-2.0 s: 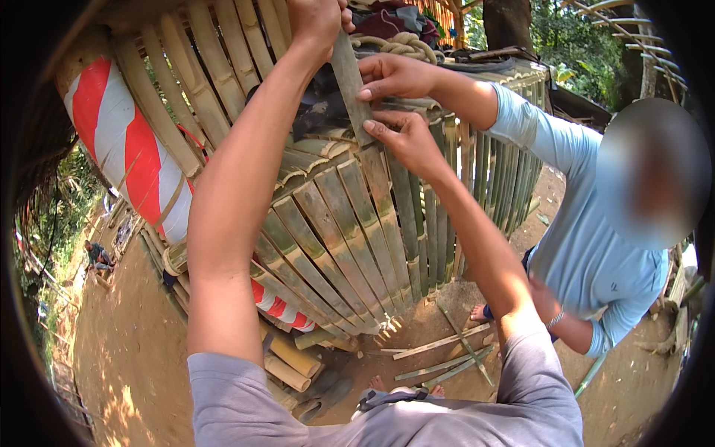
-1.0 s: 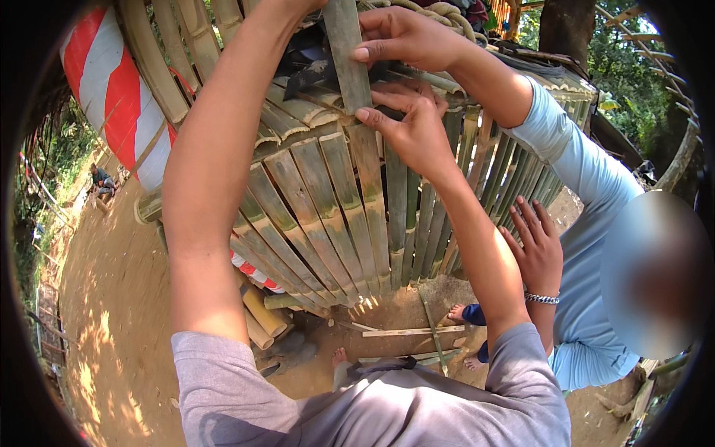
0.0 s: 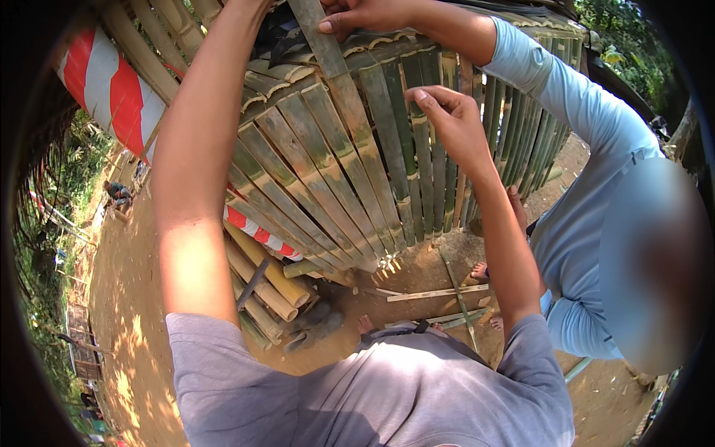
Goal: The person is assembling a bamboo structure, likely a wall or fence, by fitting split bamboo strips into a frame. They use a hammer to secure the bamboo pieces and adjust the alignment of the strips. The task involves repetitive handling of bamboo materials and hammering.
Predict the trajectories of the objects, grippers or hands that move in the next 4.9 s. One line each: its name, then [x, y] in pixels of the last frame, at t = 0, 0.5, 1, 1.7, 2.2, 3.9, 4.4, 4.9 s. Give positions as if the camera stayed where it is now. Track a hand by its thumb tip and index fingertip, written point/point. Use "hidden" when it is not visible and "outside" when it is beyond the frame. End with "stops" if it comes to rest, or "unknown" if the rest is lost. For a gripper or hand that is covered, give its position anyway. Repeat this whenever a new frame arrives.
long grey-green bamboo slat: [316, 28] [311, 16] [308, 16] [304, 15] [298, 9] [280, 10] [308, 14] [304, 21]
right hand: [417, 96]/[408, 97] [399, 86]/[388, 88] outside/[377, 3] [393, 26]/[387, 28] [422, 37]/[409, 40] [425, 305]/[421, 310] [390, 147]/[372, 148] [325, 101]/[280, 110]

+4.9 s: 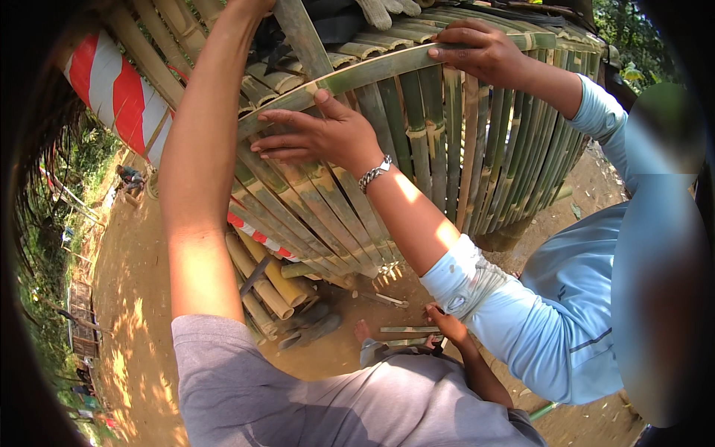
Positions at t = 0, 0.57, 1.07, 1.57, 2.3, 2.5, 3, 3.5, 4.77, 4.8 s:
long grey-green bamboo slat: [298, 28] [298, 21] [291, 23] [295, 23] [285, 21] [298, 20] [299, 20] [289, 11] [299, 15] [295, 16]
short split bamboo strip: [385, 66] [385, 66] [385, 66] [385, 66] [385, 66] [385, 66] [385, 66] [400, 59] [383, 65] [380, 66]
right hand: [322, 110]/[272, 119] [320, 95]/[266, 111] [315, 97]/[259, 119] [318, 123]/[267, 121] [426, 290]/[428, 290] [437, 311]/[435, 319] [434, 299]/[434, 306] [407, 101]/[404, 75] [378, 86]/[366, 58] [377, 86]/[366, 58]

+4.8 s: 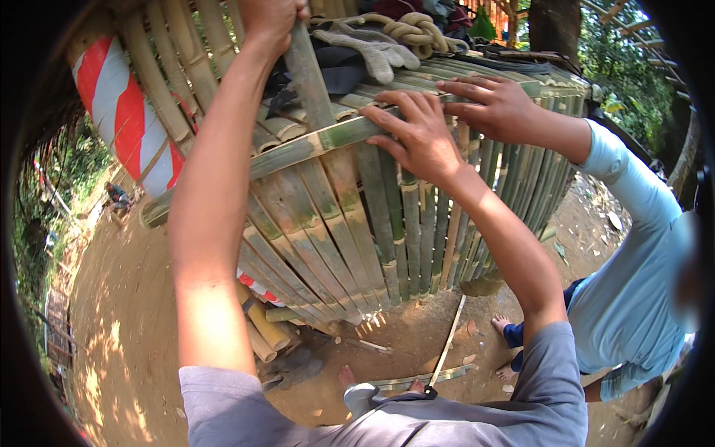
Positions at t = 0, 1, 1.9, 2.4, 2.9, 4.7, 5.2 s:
long grey-green bamboo slat: [303, 61] [287, 52] [302, 72] hidden hidden hidden hidden
short split bamboo strip: [382, 121] [420, 122] [431, 374] [443, 397] [455, 392] [443, 329] [461, 428]
right hand: [375, 139]/[367, 111] [371, 151]/[368, 123] [431, 382]/[433, 367] [438, 398]/[446, 395] [450, 393]/[457, 385] [437, 337]/[441, 314] [453, 407]/[461, 406]

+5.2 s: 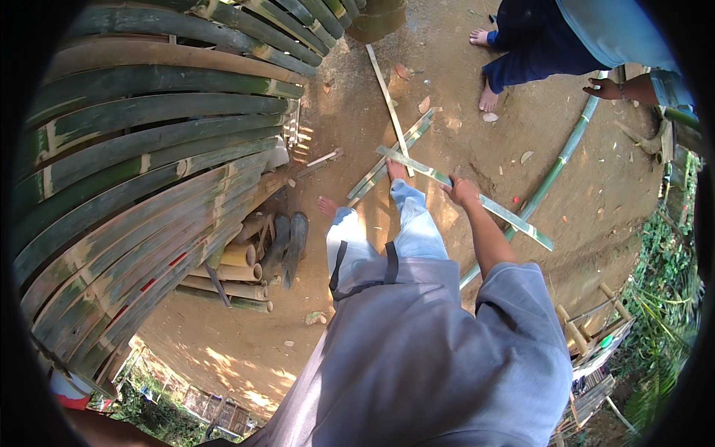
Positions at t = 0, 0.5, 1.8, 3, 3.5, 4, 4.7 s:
short split bamboo strip: [466, 194] [431, 145] outside hidden hidden hidden hidden
right hand: [440, 185]/[449, 176] [412, 118]/[414, 104] unknown

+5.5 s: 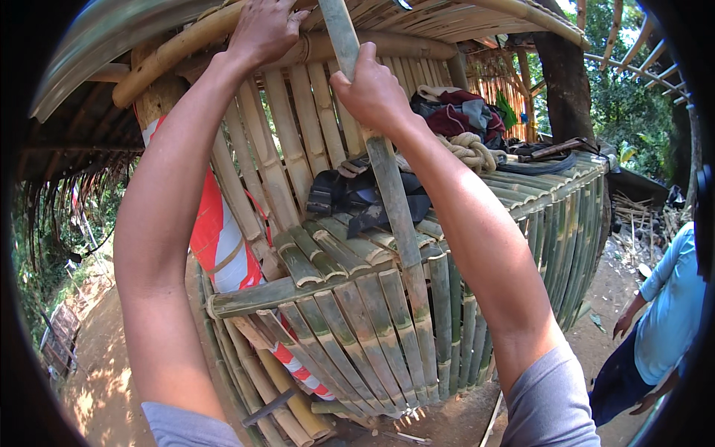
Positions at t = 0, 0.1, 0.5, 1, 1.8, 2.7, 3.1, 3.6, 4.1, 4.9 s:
long grey-green bamboo slat: [375, 136] [375, 134] [379, 135] [369, 139] [355, 142] [360, 143] [360, 141] [359, 144] [372, 138] [379, 130]
left hand: [300, 13]/outside [299, 16]/outside [285, 29]/[287, 6] outside outside outside outside outside [280, 126]/[292, 110] [325, 315]/[309, 264]
right hand: [336, 78]/[363, 63] [336, 79]/[364, 64] [339, 77]/[366, 63] [330, 81]/[358, 64] [325, 81]/[351, 62] [326, 81]/[354, 64] [326, 82]/[354, 65] [321, 81]/[352, 63] [330, 79]/[358, 64] [342, 78]/[370, 63]

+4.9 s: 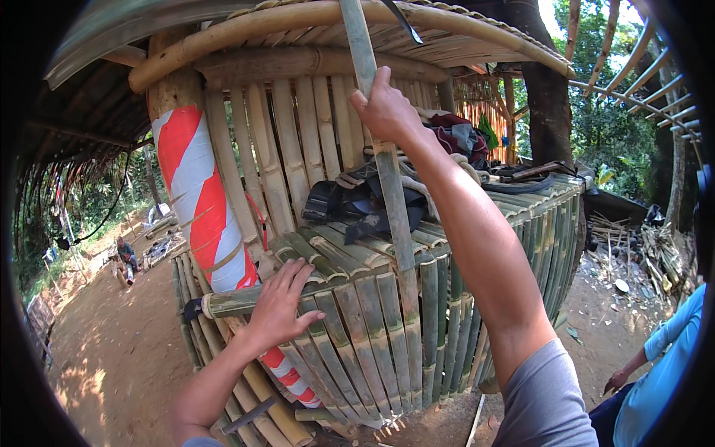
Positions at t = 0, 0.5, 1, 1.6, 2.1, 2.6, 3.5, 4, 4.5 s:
long grey-green bamboo slat: [383, 145] [388, 146] [393, 147] [398, 172] [399, 193] [381, 217] stops
left hand: [322, 317]/[308, 267] [330, 312]/[310, 267] [330, 309]/[309, 266] [326, 305]/[308, 262] [384, 287]/[373, 251] [386, 285]/[369, 251] [382, 291]/[369, 254] [383, 286]/[369, 252] [386, 284]/[367, 257]
right hand: [355, 95]/[380, 84] [358, 93]/[384, 84] [358, 92]/[390, 79] [356, 80]/[383, 69] [353, 78]/[383, 63] [346, 78]/[378, 62] [341, 84]/[369, 73] stops

